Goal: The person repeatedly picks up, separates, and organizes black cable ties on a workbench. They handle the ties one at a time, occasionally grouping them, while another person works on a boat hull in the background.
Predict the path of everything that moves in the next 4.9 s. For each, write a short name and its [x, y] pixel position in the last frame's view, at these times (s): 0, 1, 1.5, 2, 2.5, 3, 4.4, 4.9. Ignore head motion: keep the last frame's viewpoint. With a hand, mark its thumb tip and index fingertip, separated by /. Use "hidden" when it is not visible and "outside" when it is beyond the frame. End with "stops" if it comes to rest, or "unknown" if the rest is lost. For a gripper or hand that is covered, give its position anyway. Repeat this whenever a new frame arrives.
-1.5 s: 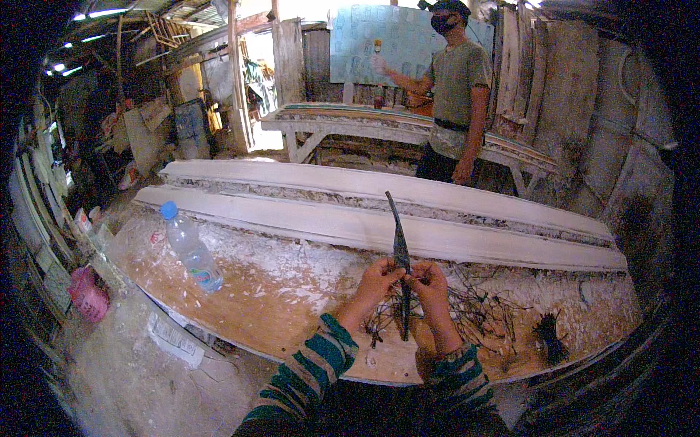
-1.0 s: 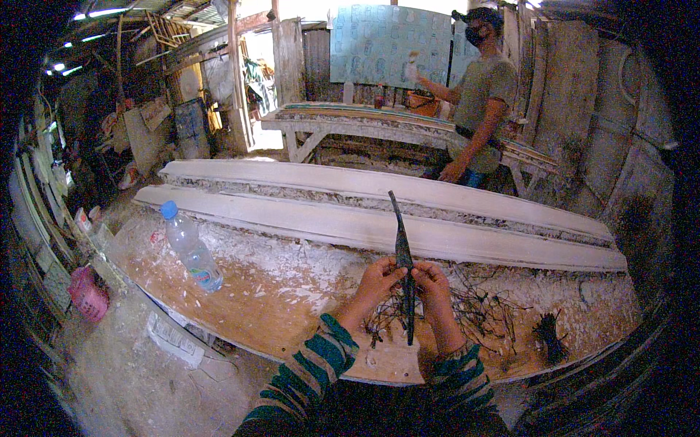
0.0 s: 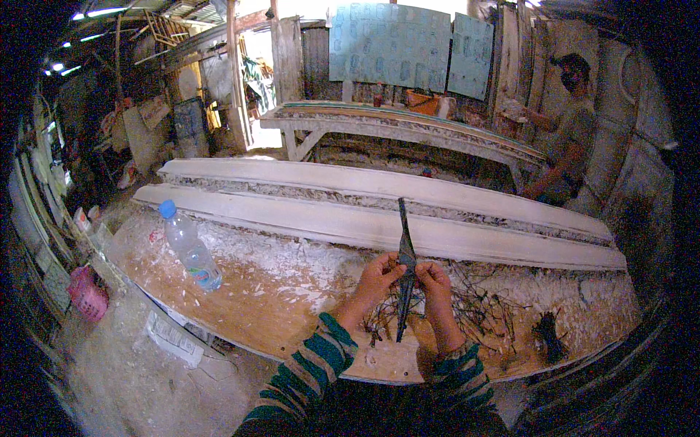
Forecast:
black plastic twine strip: [408, 268] [407, 259] [406, 255] [405, 255] [406, 255] [406, 250] [403, 287] [402, 285]

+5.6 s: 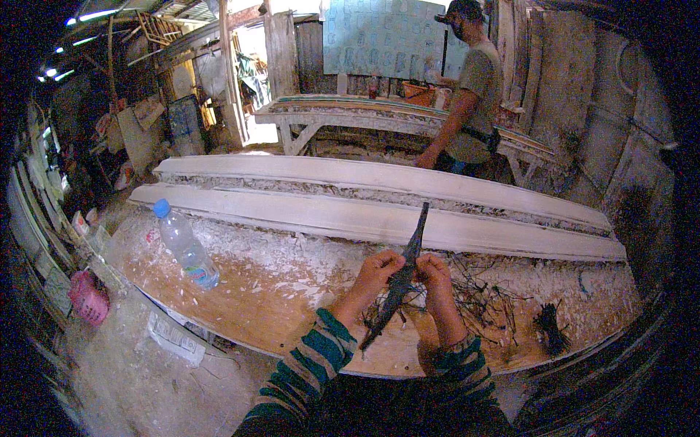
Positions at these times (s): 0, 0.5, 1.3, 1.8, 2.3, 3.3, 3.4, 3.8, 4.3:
black plastic twine strip: [402, 277] [410, 285] [409, 292] [408, 294] [410, 300] [389, 281] [392, 276] [404, 266] [403, 267]
left hand: [403, 259]/[405, 264] [413, 271]/[407, 276] [408, 265]/[403, 272] [411, 268]/[408, 274] [406, 263]/[399, 268] [363, 236]/[365, 244] [371, 237]/[373, 246] [403, 261]/[398, 268] [402, 260]/[399, 265]
right hand: [421, 258]/[418, 264] [422, 256]/[424, 264] [420, 258]/[421, 263] [429, 255]/[427, 259] [413, 264]/[417, 270] [395, 283]/[396, 285] [397, 278]/[400, 282] [411, 264]/[410, 270] [412, 264]/[410, 267]

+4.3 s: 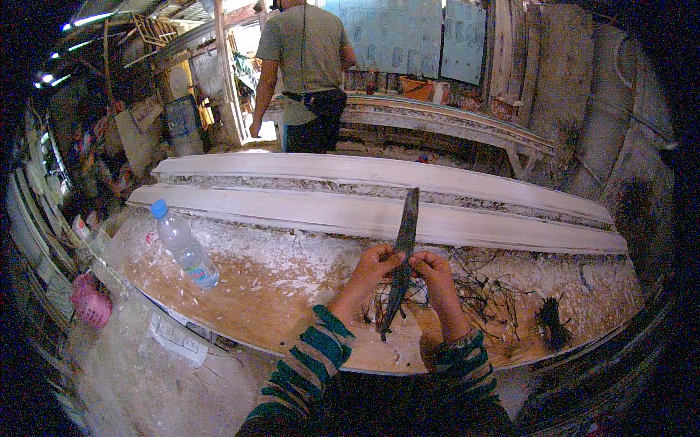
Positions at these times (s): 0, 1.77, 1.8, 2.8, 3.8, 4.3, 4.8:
black plastic twine strip: [402, 262] [403, 261] [403, 262] [405, 277] [292, 229] [385, 253] [402, 256]
left hand: [402, 256]/[399, 260] [404, 259]/[407, 262] [403, 259]/[407, 262] [408, 260]/[407, 263] [281, 225]/[287, 220] [389, 247]/[389, 246] [404, 266]/[404, 253]
right hand: [412, 260]/[410, 262] [412, 262]/[412, 264] [412, 262]/[412, 263] [410, 268]/[415, 262] [421, 271]/[428, 263] [415, 256]/[418, 250] [410, 261]/[409, 264]

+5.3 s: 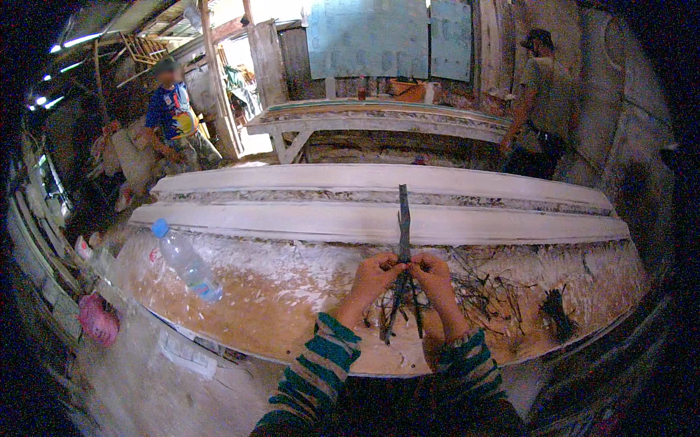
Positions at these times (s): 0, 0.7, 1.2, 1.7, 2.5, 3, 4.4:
black plastic twine strip: [404, 260] [403, 263] [374, 255] [294, 248] [359, 241] [398, 261] [404, 268]
thin black twine strand: hidden hidden hidden [391, 272] [407, 273] stops
left hand: [404, 268]/[399, 265] [404, 268]/[400, 264] [365, 243]/[370, 241] [271, 240]/[276, 238] [360, 241]/[360, 242] [396, 266]/[395, 258] [402, 271]/[399, 267]

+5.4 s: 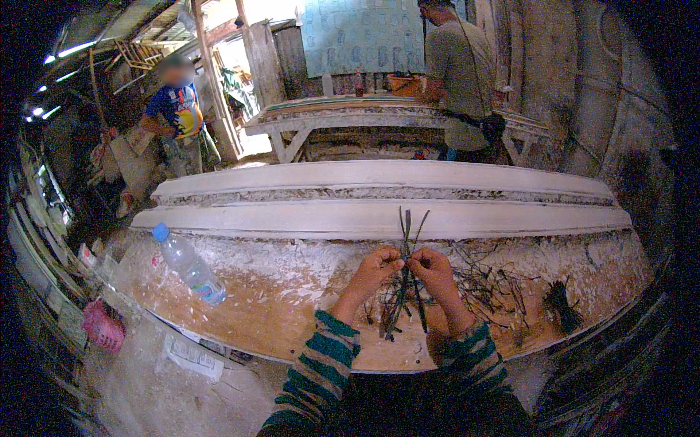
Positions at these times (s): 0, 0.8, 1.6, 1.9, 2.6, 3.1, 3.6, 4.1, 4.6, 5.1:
black plastic twine strip: [405, 262] [382, 243] [458, 236] [449, 237] [434, 247] [431, 243] [410, 239] [393, 233] [377, 234] [370, 239]
thin black twine strand: hidden hidden [311, 246] [368, 256] [376, 260] stops
left hand: [402, 263]/[400, 265] [325, 234]/[331, 236] [299, 230]/[306, 231] [369, 242]/[368, 241] [417, 278]/[422, 262] [396, 261]/[396, 254] [362, 245]/[361, 240] [337, 237]/[337, 233] [317, 230]/[317, 225] [310, 231]/[306, 223]
right hand: [409, 262]/[412, 264] [426, 256]/[431, 259] [458, 236]/[457, 246] [451, 235]/[450, 247] [443, 239]/[440, 242] [452, 234]/[451, 237] [451, 235]/[451, 234] [449, 236]/[448, 234] [433, 243]/[431, 240] [425, 250]/[426, 248]

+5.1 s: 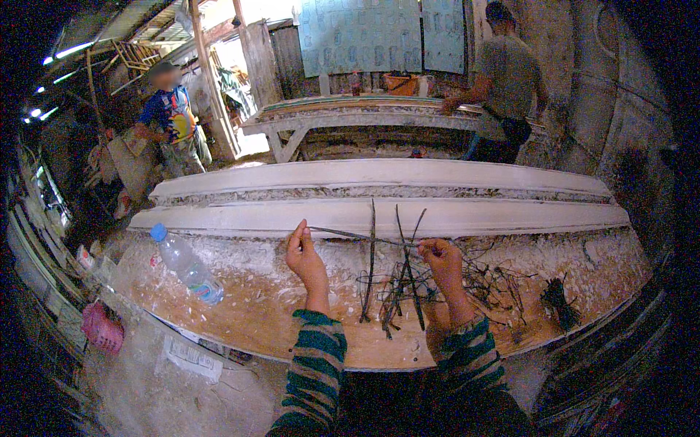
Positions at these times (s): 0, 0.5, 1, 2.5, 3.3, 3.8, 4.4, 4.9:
black plastic twine strip: [366, 238] [383, 229] [394, 234] [366, 249] [370, 260] [369, 243] stops
left hand: [307, 231]/[303, 222] [329, 233]/[328, 225] [342, 244]/[341, 240] [395, 254]/[395, 254] [396, 254]/[398, 254] [381, 244]/[384, 247] [338, 230]/[340, 224] [397, 257]/[398, 257]
right hand: [421, 248]/[423, 247] [449, 235]/[445, 236] [466, 229]/[461, 227] [401, 261]/[401, 259] [406, 256]/[408, 258] [401, 259]/[405, 263] stops

